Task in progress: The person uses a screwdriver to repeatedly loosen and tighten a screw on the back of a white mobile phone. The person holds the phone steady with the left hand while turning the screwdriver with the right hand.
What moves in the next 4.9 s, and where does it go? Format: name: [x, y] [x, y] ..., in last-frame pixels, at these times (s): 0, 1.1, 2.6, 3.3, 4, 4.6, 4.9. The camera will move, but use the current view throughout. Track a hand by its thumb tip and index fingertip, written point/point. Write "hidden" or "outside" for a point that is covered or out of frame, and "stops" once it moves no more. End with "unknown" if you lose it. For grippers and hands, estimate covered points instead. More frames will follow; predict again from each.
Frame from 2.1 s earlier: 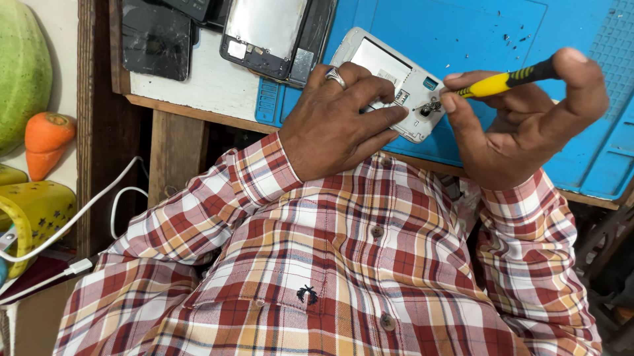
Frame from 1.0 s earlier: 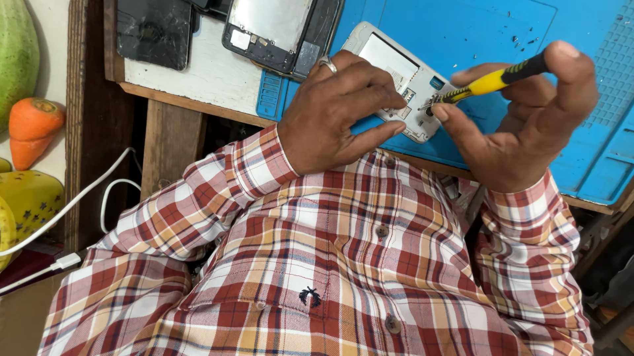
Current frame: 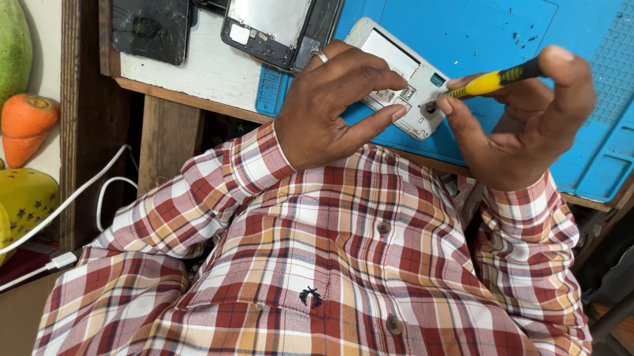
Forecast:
yellow and black screwdriver: [485, 84] [490, 82] [517, 70] [521, 65] [515, 69] [498, 73] [497, 75]
left hand: [401, 115]/[399, 86] [401, 116]/[401, 88] [413, 114]/[414, 83] [415, 113]/[416, 81] [413, 113]/[412, 82] [409, 115]/[408, 86] [407, 115]/[404, 87]
right hand: [449, 100]/[552, 57] [446, 100]/[557, 52] [462, 94]/[587, 44] [468, 88]/[600, 38] [464, 93]/[593, 38] [452, 94]/[572, 38] [445, 91]/[571, 41]

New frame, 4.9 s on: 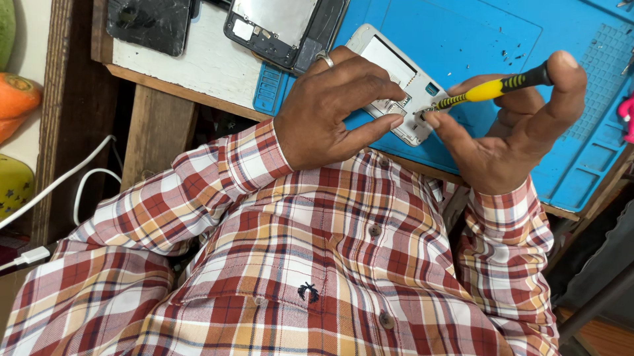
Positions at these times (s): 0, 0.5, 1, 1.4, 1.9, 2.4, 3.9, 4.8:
yellow and black screwdriver: [485, 91] [484, 91] [483, 94] [486, 91] [534, 77] [527, 77] [510, 83] [495, 125]
left hand: [399, 123]/[398, 96] [397, 123]/[397, 96] [397, 123]/[397, 96] [391, 120]/[393, 102] [399, 122]/[401, 110] [405, 116]/[407, 97] [424, 108]/[422, 100] [419, 117]/[422, 101]
right hand: [435, 103]/[554, 64] [435, 113]/[556, 66] [436, 110]/[550, 73] [450, 109]/[557, 61] [491, 93]/outside [491, 92]/outside [471, 101]/[586, 48] [456, 114]/[564, 122]

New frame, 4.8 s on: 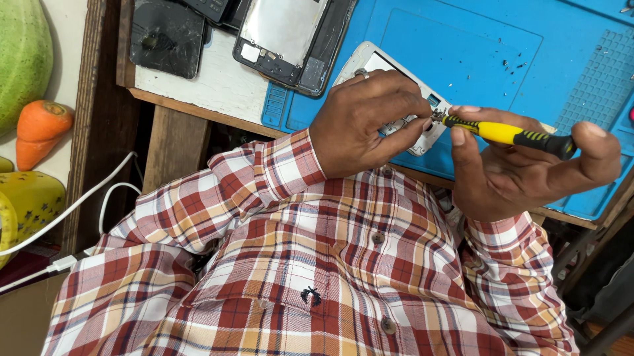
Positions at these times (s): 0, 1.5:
yellow and black screwdriver: [498, 133] [527, 105]
right hand: [460, 122]/[565, 128] [485, 114]/[613, 94]

